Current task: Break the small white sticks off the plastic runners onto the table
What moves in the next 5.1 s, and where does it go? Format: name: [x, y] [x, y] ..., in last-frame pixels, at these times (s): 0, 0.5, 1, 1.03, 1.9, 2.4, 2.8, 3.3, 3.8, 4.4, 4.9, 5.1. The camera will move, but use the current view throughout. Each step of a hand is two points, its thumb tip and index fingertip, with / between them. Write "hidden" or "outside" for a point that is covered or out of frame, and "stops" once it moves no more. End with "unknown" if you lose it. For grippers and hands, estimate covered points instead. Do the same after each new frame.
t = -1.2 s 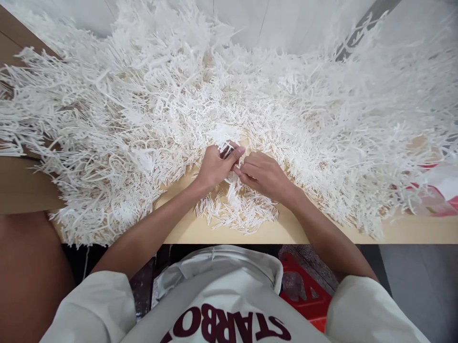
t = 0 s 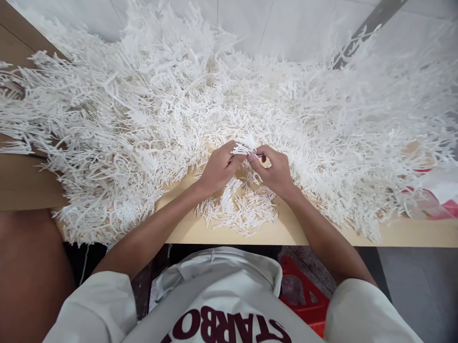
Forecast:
white branched plastic runner with sticks: [243, 151] [247, 156] [232, 147] [232, 147] [239, 159] [231, 148] [240, 154] [235, 155] [225, 144] [242, 157] stops
left hand: [247, 151]/[242, 162] [246, 151]/[240, 168] [244, 141]/[243, 147] [245, 143]/[243, 148] [241, 155]/[240, 158] [238, 141]/[231, 147] [244, 155]/[243, 156] [239, 151]/[239, 149] [231, 137]/[229, 140] [246, 157]/[246, 158] [250, 154]/[246, 156] [243, 159]/[245, 154]
right hand: [249, 157]/[254, 161] [250, 168]/[254, 174] [258, 156]/[254, 158] [257, 155]/[254, 157] [245, 162]/[250, 171] [250, 162]/[257, 171] [248, 158]/[250, 169] [243, 165]/[246, 174] [241, 185]/[253, 195] [248, 164]/[255, 174] [251, 157]/[253, 159] [250, 158]/[250, 161]

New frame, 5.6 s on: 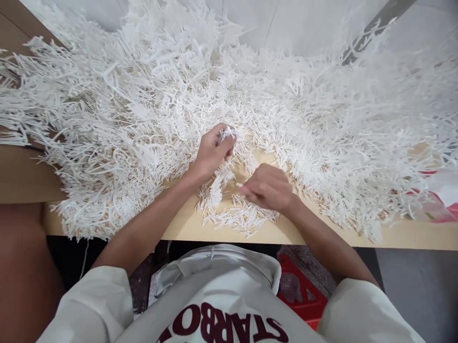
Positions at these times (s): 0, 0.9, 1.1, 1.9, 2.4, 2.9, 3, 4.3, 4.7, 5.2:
white branched plastic runner with sticks: [228, 140] [244, 155] [246, 155] [247, 155] [248, 167] [243, 154] [242, 159] [247, 164] [241, 154] [245, 159]
left hand: [236, 139]/[235, 139] [252, 151]/[250, 153] [253, 154]/[254, 154] [254, 158]/[254, 146] [258, 167]/[256, 149] [251, 155]/[250, 132] [251, 158]/[254, 133] [246, 162]/[247, 165] [245, 151]/[245, 153] [242, 155]/[244, 154]
right hand: [241, 185]/[248, 192] [253, 160]/[254, 167] [254, 163]/[256, 170] [254, 156]/[253, 166] [284, 129]/[278, 148] [251, 153]/[250, 147] [246, 159]/[247, 152] [255, 162]/[257, 170] [266, 156]/[260, 156] [252, 156]/[252, 158]

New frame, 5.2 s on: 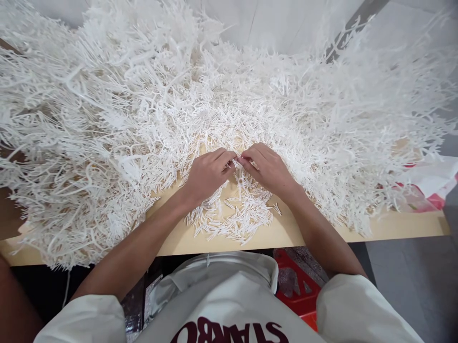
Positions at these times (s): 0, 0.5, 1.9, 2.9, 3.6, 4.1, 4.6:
white branched plastic runner with sticks: [235, 164] [243, 172] [238, 167] [230, 158] [235, 162] [235, 166] [229, 157]
left hand: [231, 160]/[234, 159] [240, 169]/[238, 170] [234, 165]/[236, 162] [230, 159]/[238, 142] [233, 162]/[238, 156] [232, 162]/[233, 162] [228, 154]/[233, 149]
right hand: [242, 161]/[242, 162] [251, 174]/[256, 175] [245, 160]/[244, 163] [249, 155]/[261, 169] [238, 159]/[239, 161] [240, 165]/[246, 173] [249, 155]/[261, 168]

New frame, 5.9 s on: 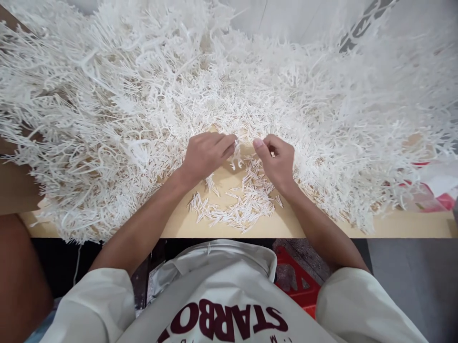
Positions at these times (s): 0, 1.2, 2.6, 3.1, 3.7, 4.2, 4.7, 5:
white branched plastic runner with sticks: [235, 154] [233, 150] [212, 155] [219, 151] [239, 148] [232, 150] [234, 151] [238, 151]
left hand: [230, 143]/[232, 143] [233, 132]/[236, 133] [185, 105]/[191, 114] [195, 107]/[199, 112] [223, 112]/[237, 147] [230, 130]/[232, 136] [234, 135]/[226, 142] [244, 144]/[229, 146]
right hand: [250, 146]/[260, 160] [260, 134]/[251, 127] [242, 153]/[250, 160] [245, 155]/[251, 170] [275, 128]/[259, 144] [262, 134]/[265, 132] [242, 158]/[237, 150] [252, 150]/[248, 146]

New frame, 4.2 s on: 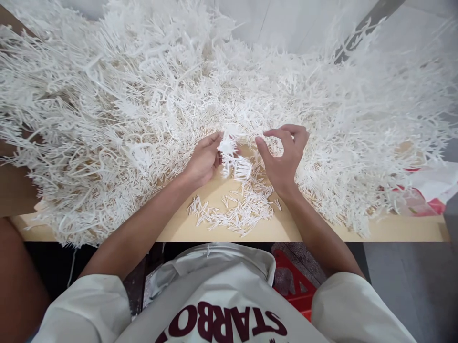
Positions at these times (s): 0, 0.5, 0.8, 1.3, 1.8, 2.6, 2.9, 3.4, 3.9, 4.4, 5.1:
white branched plastic runner with sticks: [231, 154] [234, 155] [237, 156] [233, 159] [236, 165] [237, 161] [238, 169] [237, 172] [231, 160] [231, 164] [238, 164]
left hand: [229, 135]/[231, 141] [234, 140]/[225, 146] [243, 149]/[229, 150] [241, 146]/[238, 148] [245, 156]/[243, 158] [246, 153]/[249, 153] [246, 154]/[245, 155] [244, 171]/[241, 172] [238, 143]/[238, 146] [242, 150]/[238, 148] [245, 153]/[242, 156]
right hand: [261, 140]/[264, 137] [241, 163]/[236, 155] [251, 154]/[247, 151] [248, 150]/[244, 148] [242, 155]/[244, 155] [253, 146]/[249, 151] [241, 158]/[247, 165] [246, 159]/[260, 169] [256, 148]/[252, 157] [277, 131]/[277, 129] [258, 154]/[250, 148]

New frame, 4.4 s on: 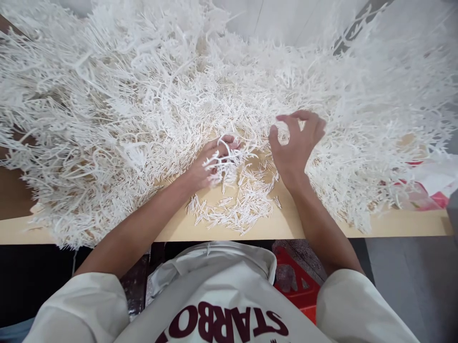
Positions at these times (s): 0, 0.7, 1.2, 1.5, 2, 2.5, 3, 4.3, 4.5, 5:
white branched plastic runner with sticks: [229, 161] [235, 161] [241, 167] [243, 165] [255, 152] [242, 155] stops
left hand: [239, 146]/[236, 145] [243, 150]/[240, 153] [251, 163]/[245, 154] [242, 155]/[235, 151] [239, 148]/[231, 131] [241, 158]/[250, 148] [240, 156]/[248, 142] [228, 151]/[237, 154] [238, 153]/[238, 150] [242, 156]/[239, 157]
right hand: [275, 127]/[275, 125] [255, 150]/[247, 144] [240, 151]/[236, 139] [238, 164]/[229, 151] [257, 136]/[249, 134] [243, 157]/[240, 149] [247, 155]/[241, 137] [247, 147]/[242, 141] [247, 149]/[246, 146] [246, 149]/[251, 154]

